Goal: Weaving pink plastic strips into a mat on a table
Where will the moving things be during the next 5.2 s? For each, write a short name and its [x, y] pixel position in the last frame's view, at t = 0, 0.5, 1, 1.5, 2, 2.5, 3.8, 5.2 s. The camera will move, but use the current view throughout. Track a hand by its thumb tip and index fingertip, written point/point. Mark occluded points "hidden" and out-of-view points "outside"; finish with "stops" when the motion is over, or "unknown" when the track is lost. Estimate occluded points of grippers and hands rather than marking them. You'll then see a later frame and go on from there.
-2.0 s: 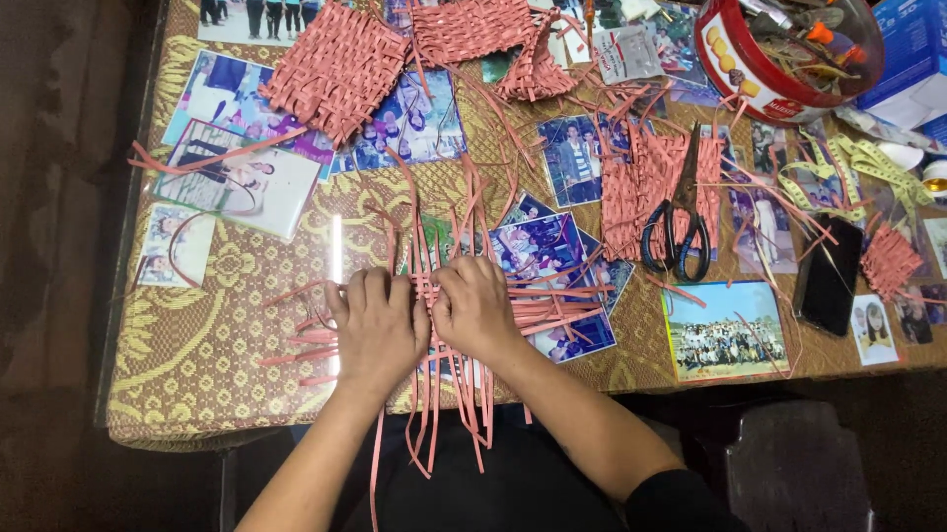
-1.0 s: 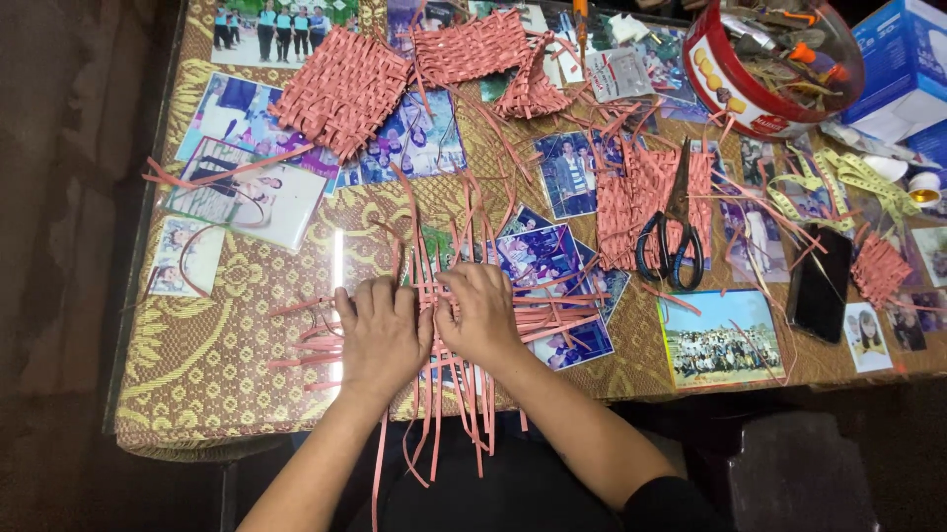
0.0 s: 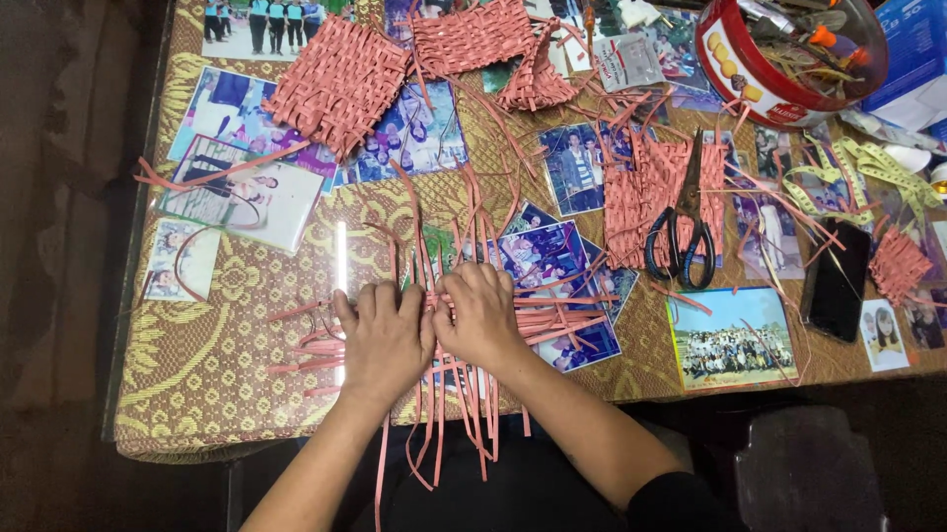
half-woven pink mat with loose strip ends: [434, 325] [439, 324] [455, 324] [464, 320] [468, 319] [438, 318] [436, 316] [421, 315]
left hand: [430, 316]/[418, 294] [433, 317]/[420, 297] [462, 317]/[447, 292] [461, 312]/[448, 287] [460, 313]/[452, 298] [406, 347]/[379, 333] [407, 326]/[390, 313] [409, 300]/[369, 283]
right hand: [445, 308]/[441, 294] [469, 303]/[470, 283] [470, 306]/[469, 289] [510, 291]/[507, 276] [513, 293]/[512, 282] [503, 331]/[512, 308] [510, 369]/[502, 341] [421, 269]/[417, 267]

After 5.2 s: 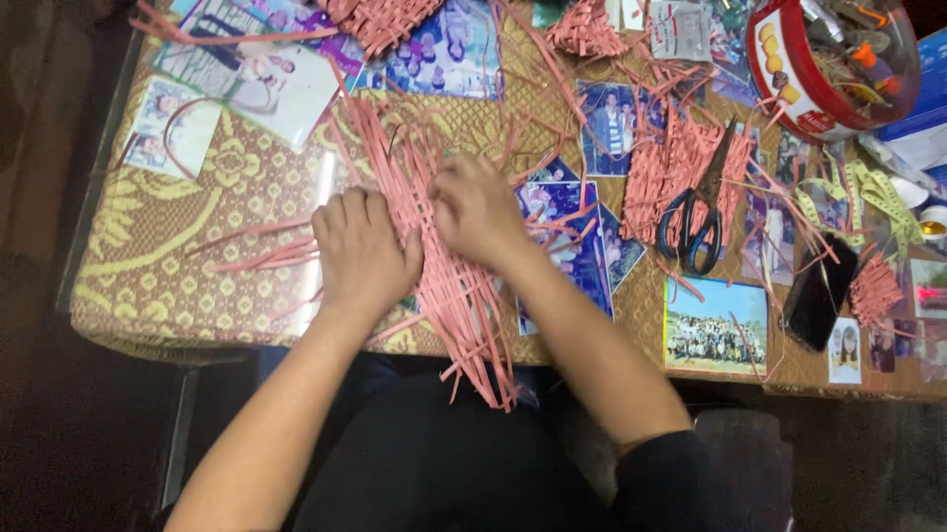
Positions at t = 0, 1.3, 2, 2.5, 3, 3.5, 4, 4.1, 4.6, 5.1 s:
left hand: [420, 233]/[380, 206] [425, 230]/[396, 215] [427, 229]/[396, 214] [423, 239]/[396, 220] [426, 276]/[441, 241] [437, 274]/[428, 230] [457, 276]/[439, 228] [455, 271]/[441, 227] [456, 263]/[447, 212] [460, 262]/[442, 216]
right hand: [441, 201]/[437, 199] [444, 201]/[445, 181] [447, 191]/[444, 185] [453, 325]/[471, 261] [505, 302]/[477, 258] [456, 341]/[467, 300] [473, 255]/[483, 229] [475, 257]/[487, 221] [469, 249]/[482, 215] [475, 255]/[490, 219]

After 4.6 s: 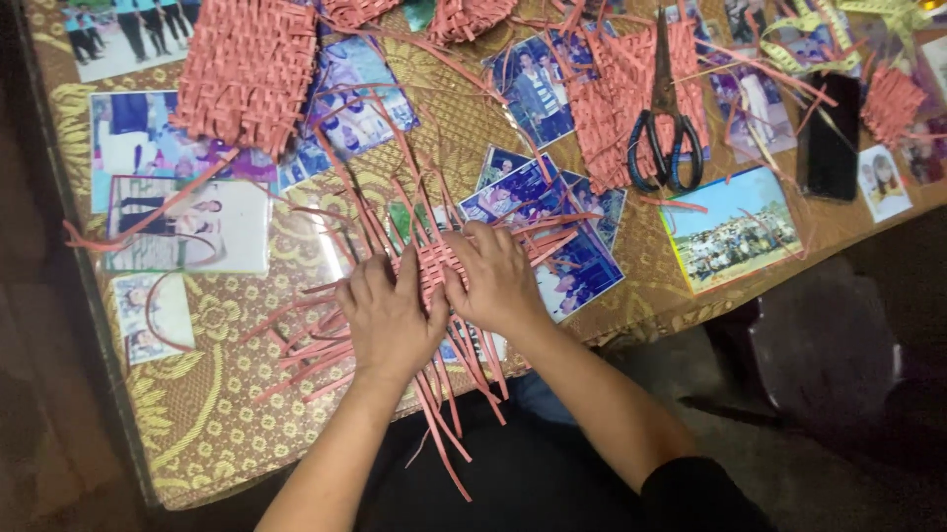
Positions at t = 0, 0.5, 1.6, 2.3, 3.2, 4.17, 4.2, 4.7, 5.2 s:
half-woven pink mat with loose strip ends: [426, 281] [425, 284] [439, 279] [447, 277] [435, 288] stops
long pink plastic strip: hidden hidden [765, 68] [941, 140] [551, 362] [522, 349] [528, 347] [575, 351] [565, 348]
left hand: [442, 293]/[412, 251] [445, 290]/[409, 256] [445, 284]/[410, 254] [453, 291]/[415, 259] [532, 358]/[549, 381] [467, 323]/[482, 336] [472, 324]/[487, 346] [575, 353]/[580, 343] [555, 347]/[560, 342]
right hand: [448, 274]/[444, 238] [455, 278]/[451, 240] [773, 73]/[777, 73] outside [583, 396]/[576, 360] [643, 374]/[626, 362] [641, 370]/[622, 355] [590, 360]/[579, 351] [582, 367]/[567, 346]

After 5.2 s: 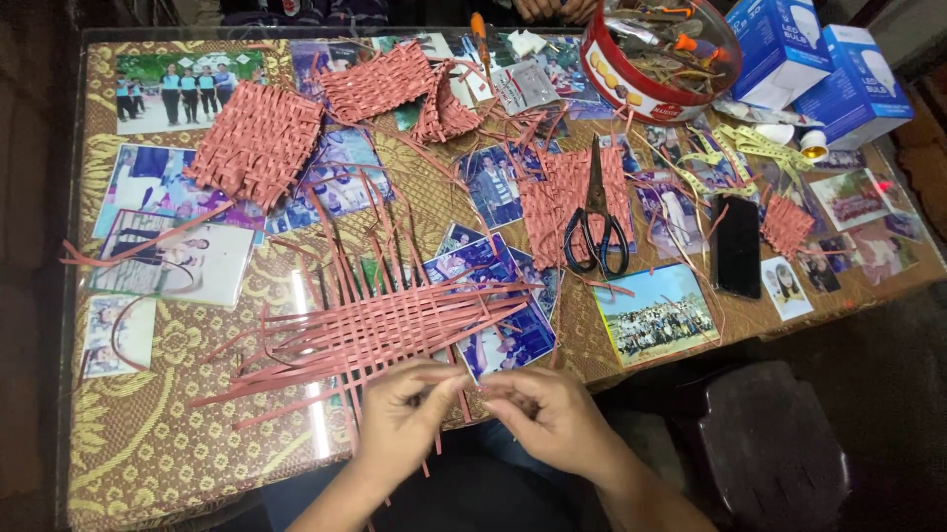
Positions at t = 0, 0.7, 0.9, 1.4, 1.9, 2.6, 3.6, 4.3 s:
half-woven pink mat with loose strip ends: [371, 330] [387, 327] stops
long pink plastic strip: [475, 384] [681, 299] [722, 344] [470, 305] [743, 372] [463, 286] [455, 282] [446, 276]
left hand: [463, 380]/[470, 377] [414, 325]/[407, 304] [426, 315]/[411, 283] [422, 320]/[407, 295] [424, 320]/[407, 295] [425, 321]/[403, 290] [426, 322]/[400, 298] [423, 322]/[396, 290]
right hand: [490, 405]/[479, 386] [723, 321]/[711, 307] [782, 351]/[765, 342] [432, 279]/[441, 282] [778, 261]/[777, 271] [429, 284]/[424, 284] [447, 280]/[444, 284] [433, 276]/[423, 274]

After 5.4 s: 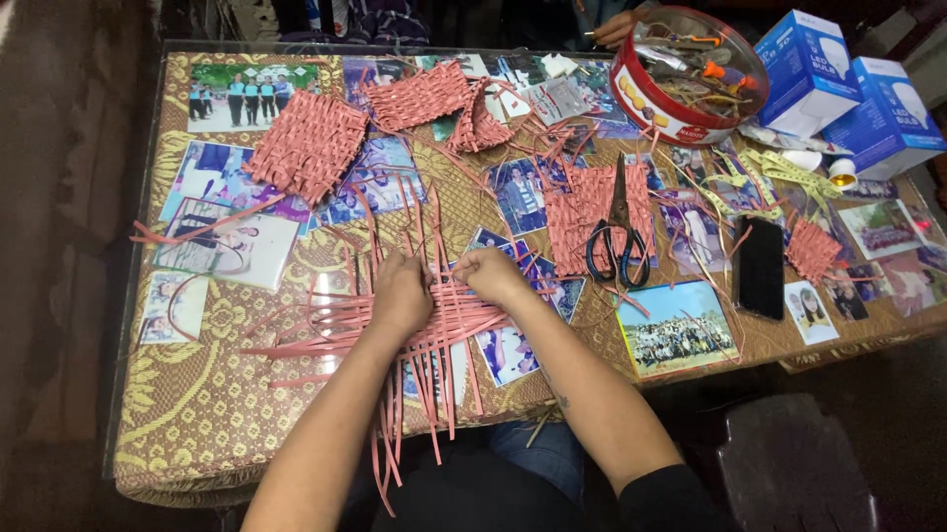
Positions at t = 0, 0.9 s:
left hand: [426, 286]/[424, 283] [409, 278]/[398, 259]

